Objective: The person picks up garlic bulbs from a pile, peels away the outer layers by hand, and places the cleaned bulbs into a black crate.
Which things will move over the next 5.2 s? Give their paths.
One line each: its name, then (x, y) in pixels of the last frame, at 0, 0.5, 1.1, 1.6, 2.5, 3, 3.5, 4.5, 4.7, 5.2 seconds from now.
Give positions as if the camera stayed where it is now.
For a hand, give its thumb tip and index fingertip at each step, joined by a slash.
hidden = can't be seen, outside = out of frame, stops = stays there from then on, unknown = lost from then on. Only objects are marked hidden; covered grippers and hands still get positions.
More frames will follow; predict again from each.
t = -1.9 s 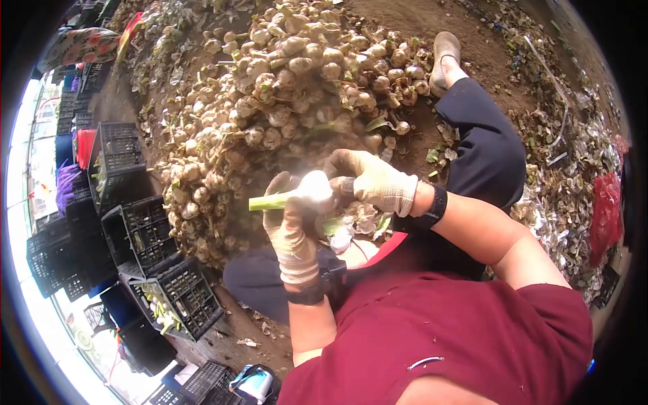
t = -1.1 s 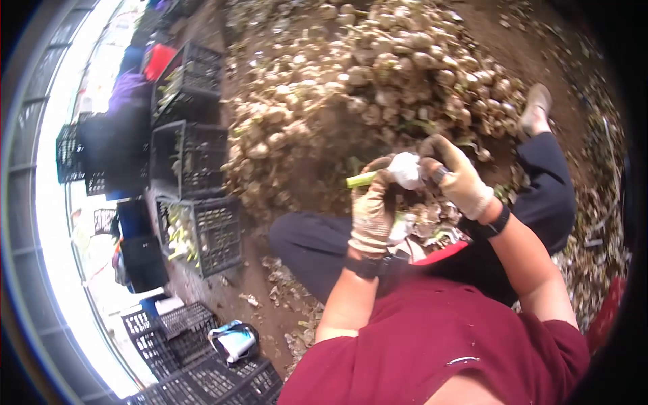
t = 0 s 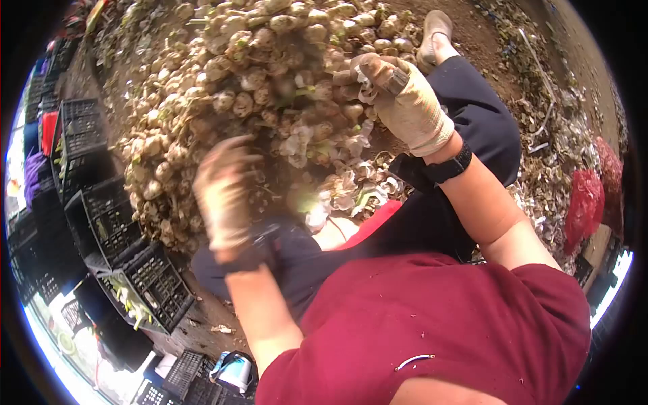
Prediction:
garlic bulb with short stem: hidden hidden (335, 172) (457, 157) (412, 146) (370, 173) (249, 165) (138, 238) (116, 255) hidden
left hand: (231, 159)/(233, 147) (345, 195)/(340, 175) (318, 176)/(298, 153) (369, 180)/(335, 133) (336, 177)/(304, 145) (328, 164)/(319, 150) (203, 179)/(220, 161) (189, 180)/(189, 167) (318, 147)/(307, 123) (335, 132)/(322, 118)
right hand: (357, 76)/(347, 71) (390, 62)/(374, 55) (345, 140)/(355, 127) (348, 143)/(334, 151) (347, 143)/(321, 137) (345, 153)/(325, 150) (366, 158)/(349, 144) (374, 91)/(358, 79) (373, 104)/(356, 91) (380, 102)/(371, 88)

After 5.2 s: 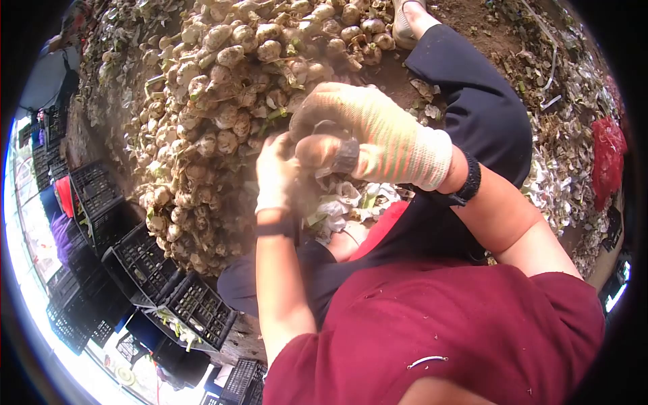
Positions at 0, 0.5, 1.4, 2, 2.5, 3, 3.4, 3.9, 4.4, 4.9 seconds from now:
garlic bulb with short stem: hidden (284, 182) (292, 222) (284, 218) (227, 209) hidden hidden hidden hidden hidden
garlic bulb with green stem: hidden hidden hidden hidden hidden hidden (281, 165) (245, 297) (257, 328) (234, 376)
left hand: (314, 153)/(300, 138) (300, 183)/(273, 153) (317, 237)/(273, 196) (284, 209)/(262, 191) (199, 226)/(211, 210) (174, 259)/(176, 249) (300, 160)/(288, 149) (304, 207)/(272, 183) (317, 211)/(267, 190) (306, 251)/(274, 203)
right hand: (311, 152)/(303, 132) (291, 162)/(305, 154) (307, 198)/(291, 190) (301, 186)/(289, 188) (304, 200)/(285, 191) (351, 246)/(350, 236) (306, 181)/(321, 167) (290, 201)/(286, 201) (295, 205)/(291, 196) (305, 230)/(297, 227)

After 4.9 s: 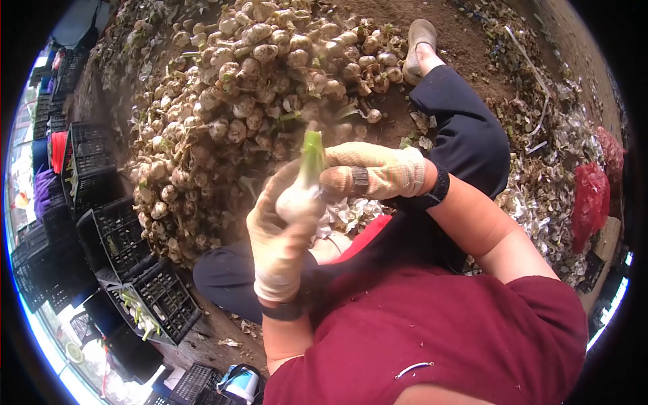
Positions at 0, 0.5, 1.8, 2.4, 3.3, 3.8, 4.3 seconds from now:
garlic bulb with green stem: (301, 199) (308, 176) (328, 151) (233, 173) (122, 201) hidden hidden
left hand: (315, 211)/(294, 164) (329, 186)/(283, 150) (317, 175)/(305, 163) (222, 188)/(224, 175) (244, 170)/(241, 158) (301, 169)/(298, 143) (320, 197)/(293, 156)
right hand: (324, 182)/(309, 190) (318, 152)/(295, 139) (318, 140)/(316, 132) (325, 169)/(304, 139) (326, 109)/(308, 111) (323, 193)/(325, 178) (305, 165)/(304, 182)

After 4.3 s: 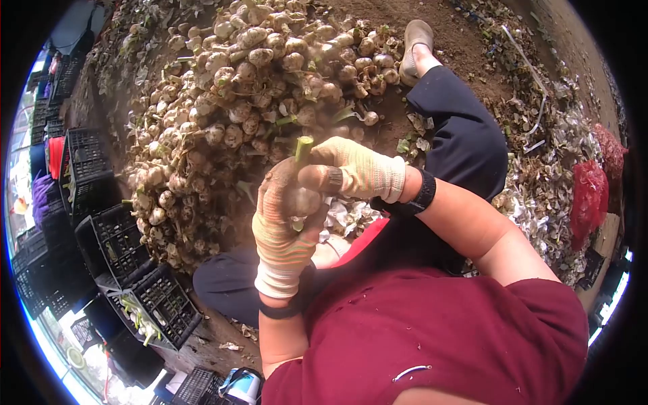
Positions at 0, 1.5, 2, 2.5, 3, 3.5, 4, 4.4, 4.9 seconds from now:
garlic bulb with green stem: (300, 196) (285, 224) (305, 202) (232, 197) (126, 330) hidden hidden hidden hidden
garlic bulb with green stem: hidden hidden hidden hidden hidden hidden hidden (294, 179) (307, 199)
left hand: (318, 204)/(289, 164) (250, 190)/(293, 174) (316, 203)/(305, 197) (197, 207)/(214, 193) (133, 343)/(130, 332) (291, 168)/(272, 153) (290, 168)/(264, 161) (294, 198)/(282, 157) (311, 200)/(294, 162)
right hand: (301, 174)/(301, 189) (324, 203)/(311, 208) (319, 144)/(303, 126) (342, 203)/(319, 190) (336, 215)/(327, 203) (337, 197)/(331, 191) (331, 189)/(319, 181) (293, 155)/(300, 179) (318, 184)/(293, 184)

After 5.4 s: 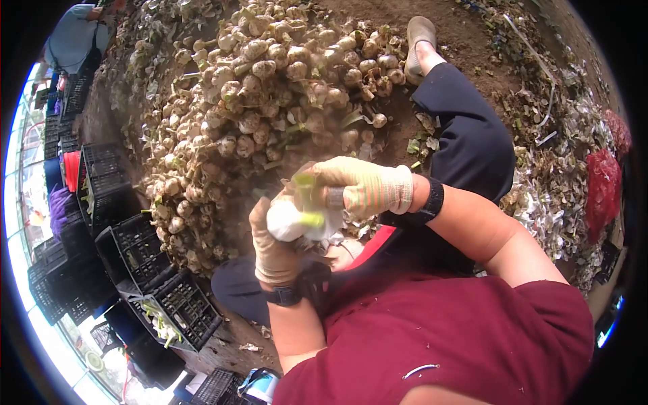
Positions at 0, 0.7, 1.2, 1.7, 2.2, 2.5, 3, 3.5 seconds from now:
garlic bulb with green stem: (288, 219) (245, 198) (144, 312) hidden hidden hidden hidden hidden
garlic bulb with long green stem: hidden hidden hidden (290, 184) (304, 202) (292, 203) (286, 198) (253, 220)
left hand: (254, 198)/(290, 169) (235, 201)/(238, 195) (175, 257)/(172, 244) (305, 188)/(297, 174) (315, 209)/(296, 175) (307, 207)/(273, 173) (277, 194)/(277, 172) (242, 237)/(246, 187)
right hand: (313, 191)/(291, 189) (317, 180)/(306, 177) (350, 229)/(343, 226) (303, 175)/(314, 174) (301, 186)/(297, 190) (307, 183)/(292, 176) (317, 183)/(295, 180) (319, 210)/(297, 185)

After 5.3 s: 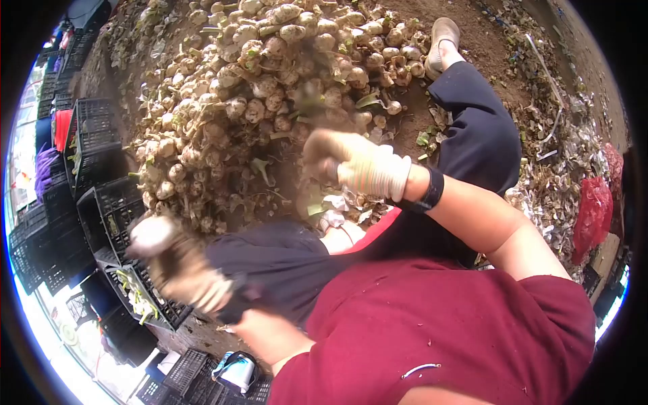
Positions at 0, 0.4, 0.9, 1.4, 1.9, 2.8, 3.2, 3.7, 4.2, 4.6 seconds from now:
large garlic bulb with green stem: hidden hidden (301, 142) (329, 191) (334, 196) (312, 151) (326, 181) (223, 189) (150, 249) (282, 183)
left hand: (148, 258)/(141, 240) (226, 109)/(205, 117) (313, 152)/(289, 113) (347, 198)/(331, 150) (351, 200)/(327, 152) (263, 165)/(281, 135) (343, 176)/(308, 129) (197, 192)/(203, 147) (143, 258)/(149, 233) (248, 197)/(270, 173)
right hand: (323, 166)/(309, 164) (332, 210)/(334, 197) (316, 146)/(325, 131) (352, 164)/(343, 176) (373, 173)/(352, 182) (345, 144)/(325, 138) (351, 163)/(328, 160) (374, 111)/(351, 103) (361, 200)/(336, 184) (296, 177)/(287, 167)

